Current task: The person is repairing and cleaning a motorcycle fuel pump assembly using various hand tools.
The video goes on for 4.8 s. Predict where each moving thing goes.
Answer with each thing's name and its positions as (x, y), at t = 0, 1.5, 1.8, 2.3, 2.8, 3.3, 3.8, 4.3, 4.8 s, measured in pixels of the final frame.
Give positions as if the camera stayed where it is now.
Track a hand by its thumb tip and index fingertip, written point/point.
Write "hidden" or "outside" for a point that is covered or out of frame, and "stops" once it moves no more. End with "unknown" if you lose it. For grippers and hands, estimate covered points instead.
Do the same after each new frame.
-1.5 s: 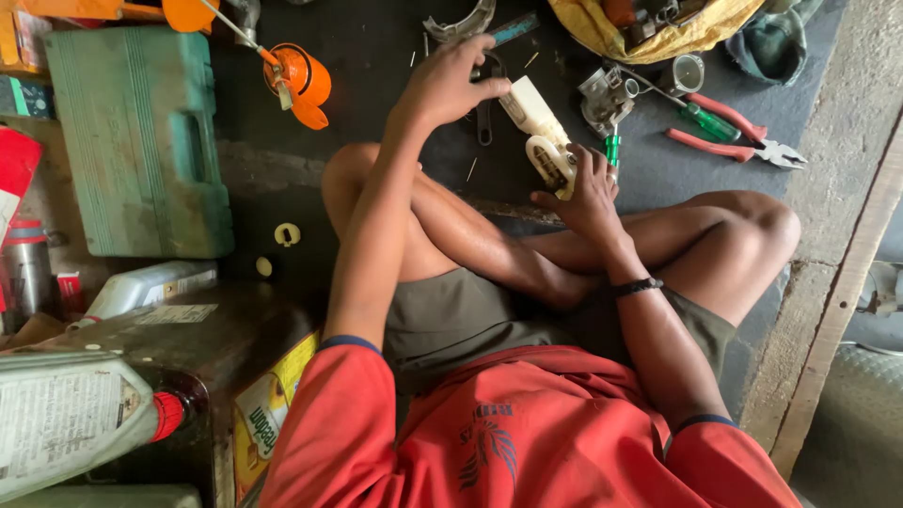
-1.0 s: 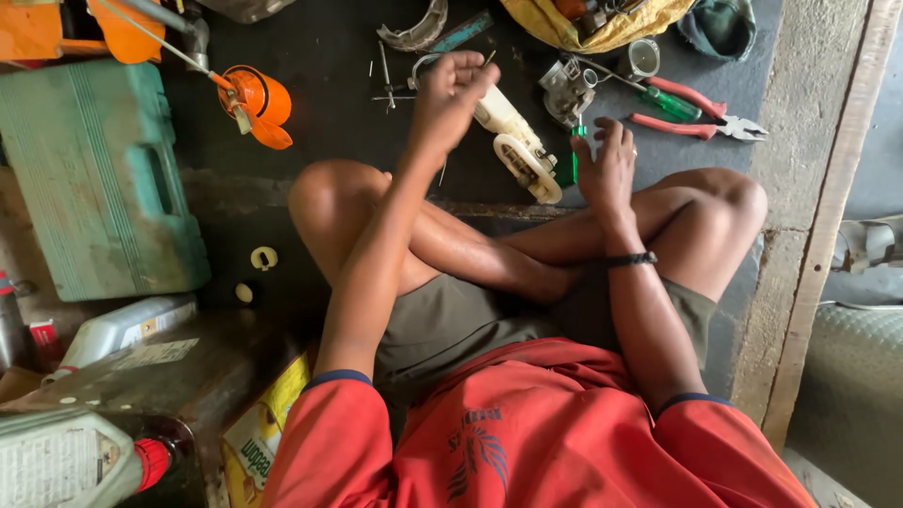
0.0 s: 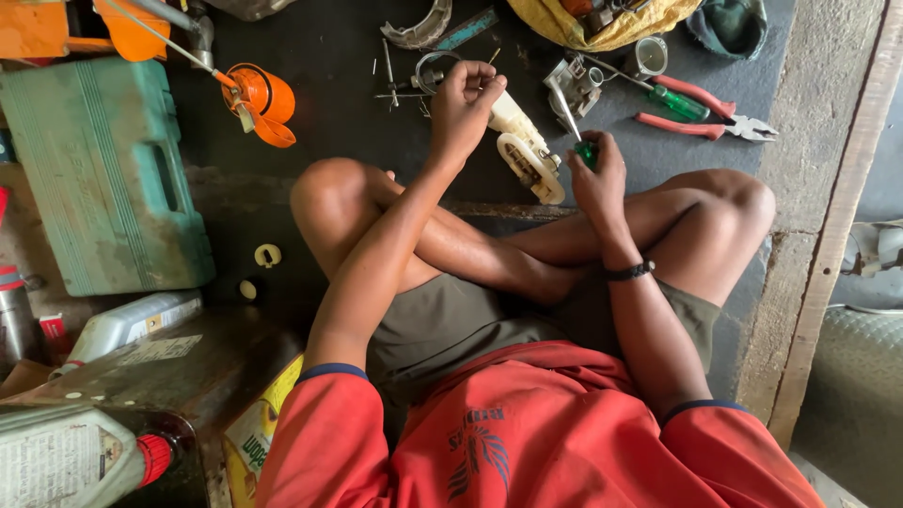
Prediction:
white plastic fuel pump assembly: (522, 144) (510, 139) (503, 129) (508, 130) (501, 142) (484, 130) (484, 113) (488, 114) (489, 135)
large green-handled flat screwdriver: (577, 137) (548, 133) (545, 126) (554, 144) (560, 145) (544, 149) (540, 164) (549, 159) (558, 163)
left hand: (501, 79)/(492, 75) (516, 106)/(503, 131) (515, 94)/(505, 116) (514, 89)/(505, 132) (512, 89)/(506, 137) (476, 72)/(478, 90) (478, 48)/(493, 62) (492, 47)/(511, 88) (513, 68)/(523, 107)
right hand: (571, 151)/(586, 137) (515, 184)/(531, 135) (521, 176)/(535, 124) (529, 155)/(537, 128) (541, 139)/(550, 126) (549, 164)/(555, 157) (547, 177)/(549, 168) (554, 174)/(559, 160) (567, 178)/(565, 165)

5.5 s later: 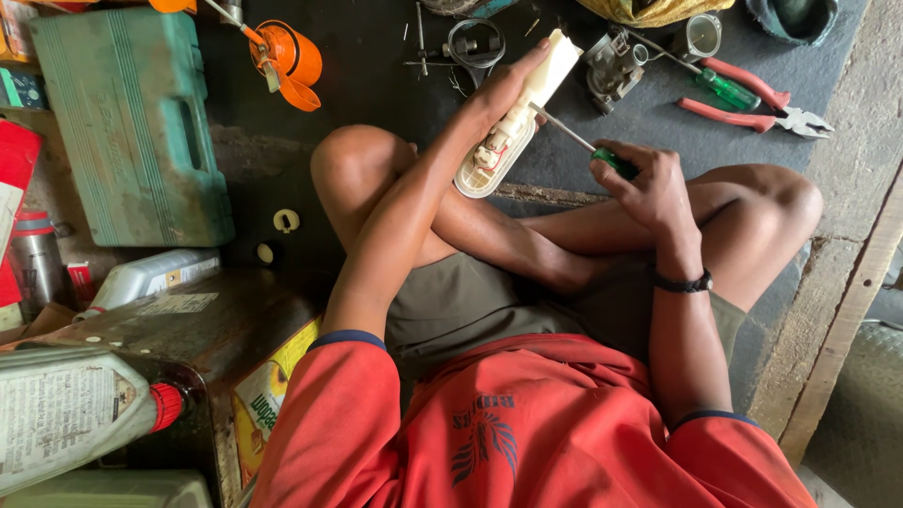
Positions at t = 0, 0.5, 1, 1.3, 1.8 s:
large green-handled flat screwdriver: (588, 147) (590, 148) (582, 146) (588, 146) (582, 121)
left hand: (546, 48)/(550, 89) (552, 57)/(554, 94) (551, 52)/(555, 91) (552, 58)/(548, 61) (533, 45)/(526, 60)
right hand: (596, 164)/(601, 144) (595, 159)/(599, 146) (593, 157)/(583, 162) (596, 158)/(594, 147) (581, 148)/(593, 127)

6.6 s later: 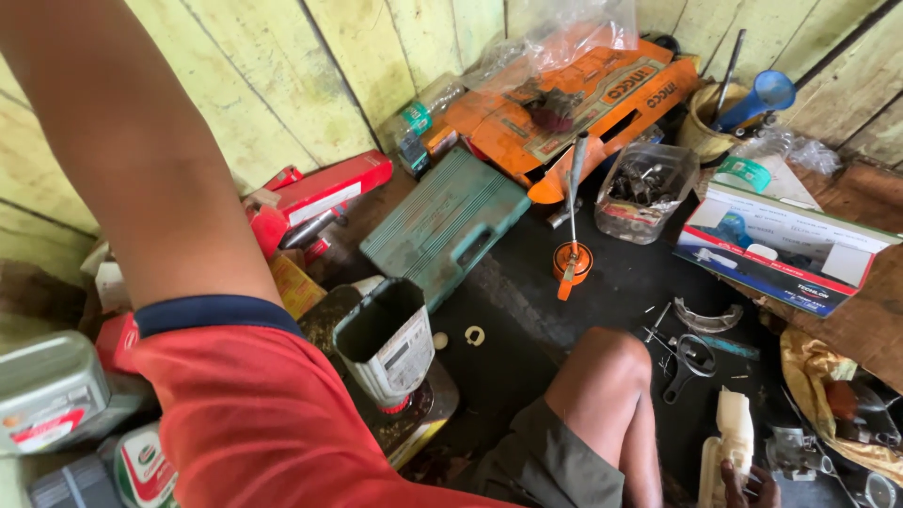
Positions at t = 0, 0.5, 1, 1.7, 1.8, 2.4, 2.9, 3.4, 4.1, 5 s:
white plastic fuel pump assembly: (729, 444) (729, 444) (729, 444) (729, 444) (729, 444) (729, 487) (795, 476) (768, 473) (751, 466) (739, 451)

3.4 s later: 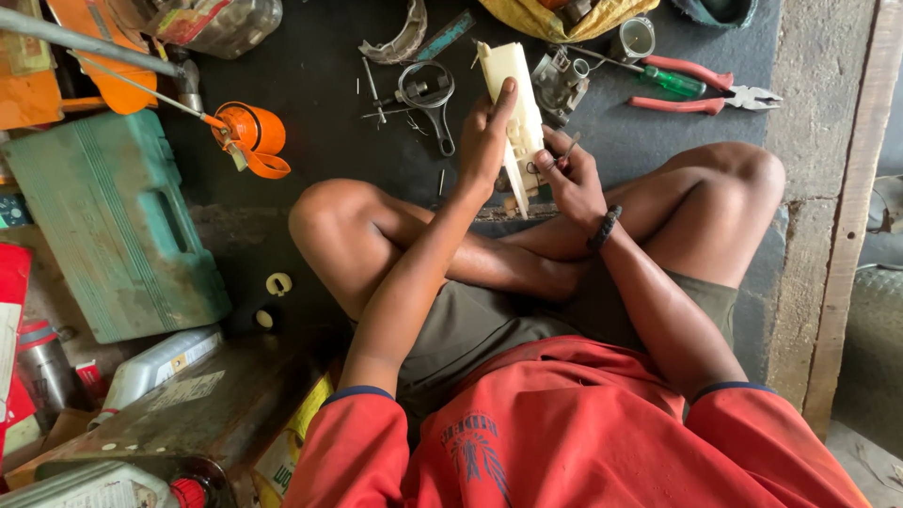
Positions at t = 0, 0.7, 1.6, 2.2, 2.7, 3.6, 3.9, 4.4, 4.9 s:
white plastic fuel pump assembly: (514, 120) (504, 124) (490, 120) (487, 126) (494, 133) (493, 136) (501, 135) (502, 137) (491, 134)
small red-handled screwdriver: (566, 155) (551, 144) (554, 145) (554, 145) (564, 139) (551, 144) (560, 161) (560, 195) (492, 241)
left hand: (508, 86)/(517, 95) (484, 77)/(502, 95) (468, 89)/(472, 82) (460, 88)/(477, 89) (484, 107)/(489, 106) (488, 114)/(490, 111) (503, 112)/(506, 114) (500, 109)/(507, 111) (472, 90)/(483, 97)
right hand: (539, 150)/(539, 126) (532, 148)/(532, 124) (533, 159)/(527, 122) (537, 161)/(525, 126) (546, 165)/(526, 137) (536, 159)/(525, 141) (547, 166)/(535, 144) (550, 166)/(539, 151) (590, 167)/(615, 130)

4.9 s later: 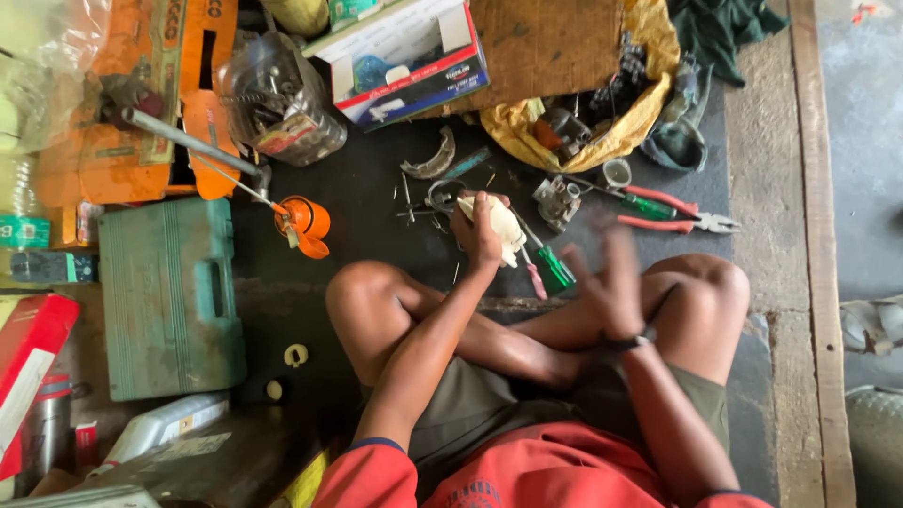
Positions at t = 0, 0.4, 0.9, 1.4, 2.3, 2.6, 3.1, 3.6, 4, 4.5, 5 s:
white plastic fuel pump assembly: (495, 227) (493, 210) (492, 224) (479, 233) (467, 221) (469, 226) (470, 226) (475, 225) stops
small red-handled screwdriver: (533, 274) (533, 274) (533, 274) (533, 274) (533, 274) (509, 266) (519, 233) (508, 213) (516, 190) (542, 170) (550, 182)
left hand: (480, 194)/(489, 200) (479, 177)/(488, 183) (484, 198)/(487, 200) (475, 199)/(479, 201) (439, 180)/(453, 188) (436, 186)/(448, 189) (432, 189)/(455, 195) (449, 192)/(464, 197) (455, 196)/(466, 199) stops
right hand: (577, 257)/(594, 228) (647, 265)/(679, 268) (694, 233)/(718, 232) (665, 212)/(688, 206) (505, 293)/(530, 273) (512, 278)/(528, 267) (528, 262)/(529, 231) (526, 258)/(509, 235) (530, 253)/(512, 234) (524, 248)/(510, 233) (520, 237)/(508, 231)

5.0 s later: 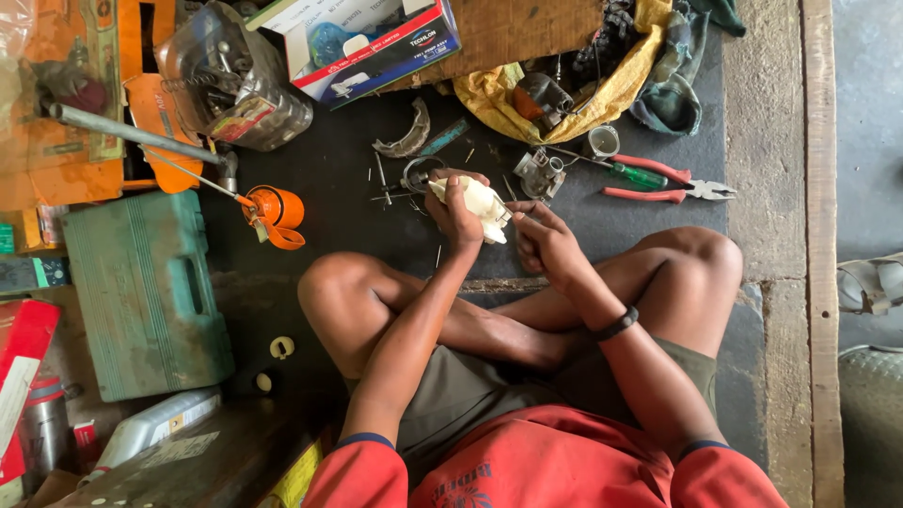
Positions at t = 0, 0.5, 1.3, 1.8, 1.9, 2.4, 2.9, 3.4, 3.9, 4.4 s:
white plastic fuel pump assembly: (476, 206) (474, 205) (474, 206) (464, 198) (461, 198) (468, 197) (469, 195) (492, 190) (494, 213) (482, 222)
small red-handled screwdriver: (514, 214) (516, 217) (511, 217) (505, 221) (511, 222) (513, 216) (505, 226) (509, 225) (510, 220) (547, 201)
left hand: (455, 179)/(463, 178) (455, 178)/(463, 177) (454, 178)/(463, 178) (428, 164)/(446, 163) (420, 164)/(437, 163) (414, 151)/(458, 159) (425, 154)/(469, 148) (477, 165)/(492, 163) (480, 168)/(489, 179) (506, 239)/(465, 195)
right hand: (520, 215)/(507, 209) (511, 224)/(510, 208) (513, 229)/(508, 207) (505, 232)/(504, 216) (511, 233)/(510, 217) (512, 225)/(513, 212) (507, 232)/(504, 226) (512, 232)/(510, 220) (511, 226)/(509, 218) (545, 195)/(566, 207)

